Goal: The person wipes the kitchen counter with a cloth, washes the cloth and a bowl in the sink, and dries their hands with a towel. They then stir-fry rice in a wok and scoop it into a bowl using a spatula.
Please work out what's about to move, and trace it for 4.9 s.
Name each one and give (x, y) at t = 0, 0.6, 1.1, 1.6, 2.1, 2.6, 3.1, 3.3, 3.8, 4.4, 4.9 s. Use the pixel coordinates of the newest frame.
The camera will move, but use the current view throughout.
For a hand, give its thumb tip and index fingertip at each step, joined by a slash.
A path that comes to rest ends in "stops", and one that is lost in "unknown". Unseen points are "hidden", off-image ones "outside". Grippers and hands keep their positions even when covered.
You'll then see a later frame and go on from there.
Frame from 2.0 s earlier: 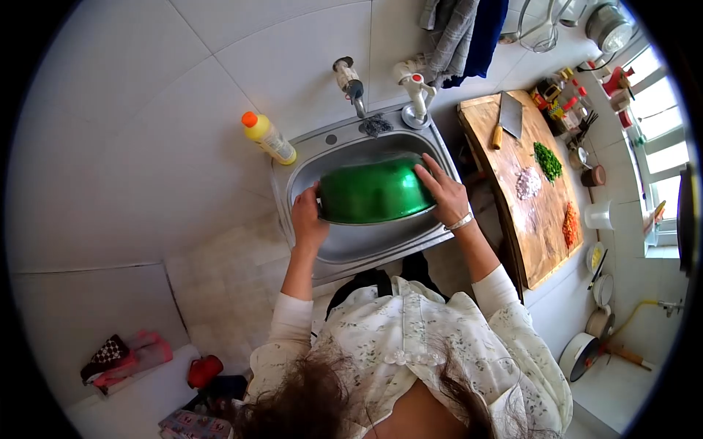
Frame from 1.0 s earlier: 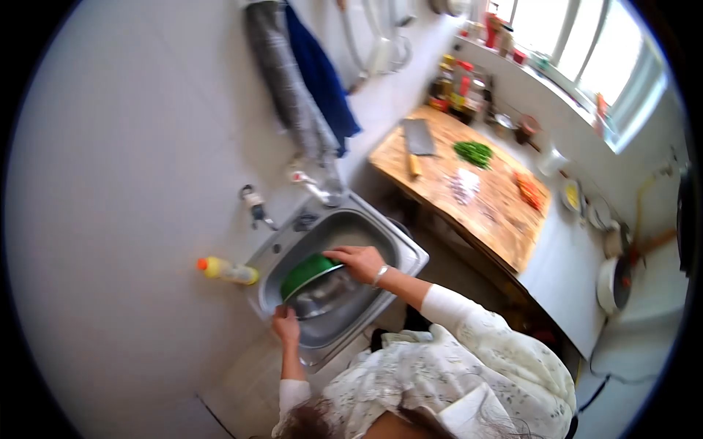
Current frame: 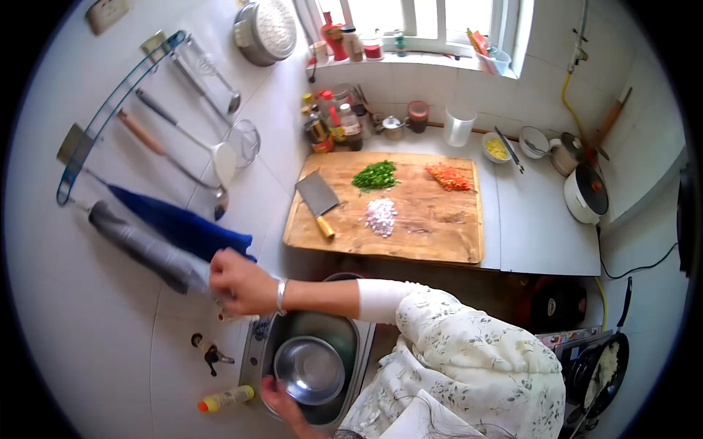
grey checked towel: (152, 250) (193, 266) (151, 259) (147, 256) (149, 255) (167, 243) (158, 252) (177, 267) hidden hidden hidden
grey long-handled spatula: hidden hidden hidden hidden hidden hidden hidden hidden (612, 403) (611, 392) (645, 368)
white cooked rice: (602, 371) (602, 371) (602, 371) (602, 371) (602, 371) (602, 371) (602, 371) (602, 371) (602, 371) (602, 371) (618, 370)
left hand: (281, 383)/(267, 378) (170, 292)/(171, 260) (152, 285)/(160, 246) (167, 249)/(138, 242) (178, 273)/(178, 247) (182, 288)/(186, 256) (194, 272)/(194, 253) (202, 268)/(197, 255) (349, 281)/(337, 275) (600, 308)/(602, 296) (628, 300)/(637, 297)
right hand: (227, 300)/(224, 288) (170, 288)/(165, 273) (192, 278)/(175, 281) (176, 301)/(168, 257) (174, 256)/(171, 251) (176, 252)/(148, 317) (155, 268)/(143, 250) (246, 312)/(223, 298) (507, 345)/(505, 344) (578, 425)/(591, 414) (630, 397)/(630, 396)

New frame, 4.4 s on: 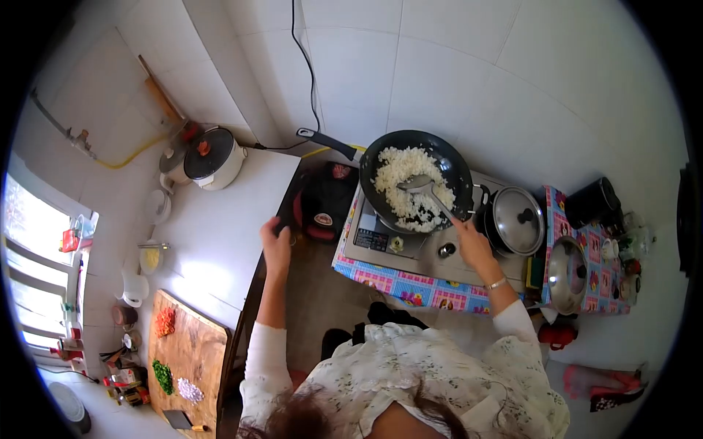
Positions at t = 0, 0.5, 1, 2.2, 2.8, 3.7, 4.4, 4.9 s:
grey long-handled spatula: (432, 195) (424, 127) (428, 137) (440, 190) (433, 156) (421, 163) (421, 161) (436, 172)
white cooked rice: (410, 187) (408, 171) (387, 163) (390, 177) (396, 162) (395, 162) (398, 166) (394, 159)
left hand: (286, 228)/(275, 217) (320, 144)/(323, 126) (322, 144)/(324, 143) stops
right hand: (462, 241)/(456, 219) (463, 154)/(463, 152) (474, 155)/(486, 149) (485, 201)/(506, 209) (474, 200)/(479, 195) (478, 200)/(467, 189) (475, 194)/(465, 185) (498, 207)/(490, 202)

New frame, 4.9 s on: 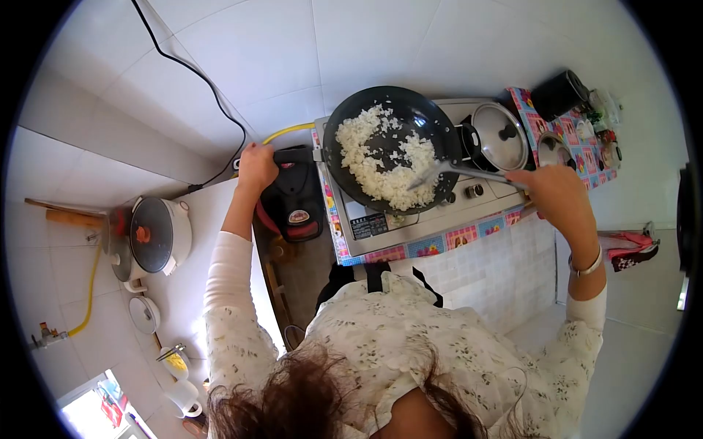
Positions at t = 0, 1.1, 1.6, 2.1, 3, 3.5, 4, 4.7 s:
grey long-handled spatula: (453, 169) (410, 124) (431, 170) (400, 106) (395, 118) (369, 131) (433, 130) (430, 161)
white cooked rice: (383, 160) (367, 151) (379, 162) (370, 148) (368, 163) (377, 170) (387, 175) (379, 170)
right hand: (529, 186)/(515, 178) (479, 163)/(465, 144) (512, 173)/(489, 164) (451, 132)/(447, 119) (462, 108)/(472, 97) (426, 115)/(430, 106) (480, 121)/(493, 116) (474, 159)/(488, 168)

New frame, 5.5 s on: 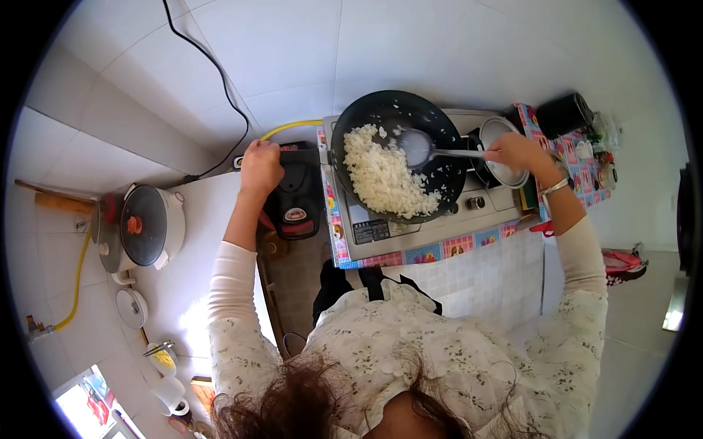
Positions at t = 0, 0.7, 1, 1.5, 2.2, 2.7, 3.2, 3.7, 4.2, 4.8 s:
grey long-handled spatula: (439, 153) (434, 178) (434, 137) (469, 177) (464, 181) (465, 181) (409, 196) (429, 190) (413, 178) (448, 205)
white cooked rice: (384, 176) (380, 177) (377, 162) (377, 162) (373, 162) (375, 161) (372, 153) (382, 142) (383, 138) (392, 141)
right hand: (487, 156)/(499, 162) (483, 184)/(487, 183) (492, 149)/(488, 139) (510, 159)/(509, 152) (502, 152)/(497, 146) (511, 146)/(505, 142) (464, 222)/(455, 209) (497, 225)/(488, 213) (453, 211)/(449, 204) (491, 237)/(492, 229)

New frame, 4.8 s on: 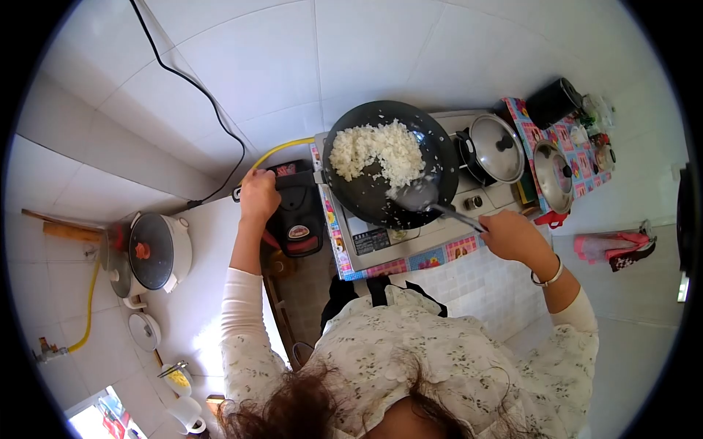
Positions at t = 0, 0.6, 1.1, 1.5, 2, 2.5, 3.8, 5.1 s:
grey long-handled spatula: (439, 207) (430, 151) (414, 154) (388, 124) (403, 118) (410, 150) (461, 143) (424, 168)
white cooked rice: (378, 151) (365, 157) (373, 175) (373, 172) (387, 190) (384, 192) (386, 191) (363, 181)
right hand: (485, 234)/(486, 226) (501, 177)/(494, 160) (492, 160)/(476, 152) (454, 137)/(440, 126) (476, 137)/(463, 121) (483, 143)/(472, 137) (499, 126)/(516, 123) (477, 165)/(494, 169)

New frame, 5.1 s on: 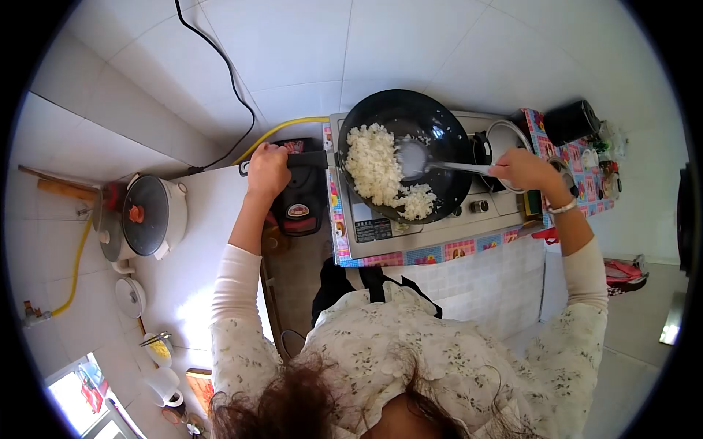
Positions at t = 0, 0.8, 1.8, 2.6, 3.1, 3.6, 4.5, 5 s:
grey long-handled spatula: (442, 165) (458, 177) (421, 126) (436, 169) (473, 198) (432, 160) (467, 159) (421, 170)
white cooked rice: (377, 168) (378, 169) (390, 173) (378, 162) (384, 161) (384, 141) (386, 137) (382, 133)
right hand: (495, 171)/(511, 178) (508, 180)/(528, 190) (478, 133)/(490, 129) (507, 184)/(493, 170) (527, 188)/(513, 178) (496, 185)/(482, 179) (534, 194)/(518, 175) (465, 203)/(464, 185)

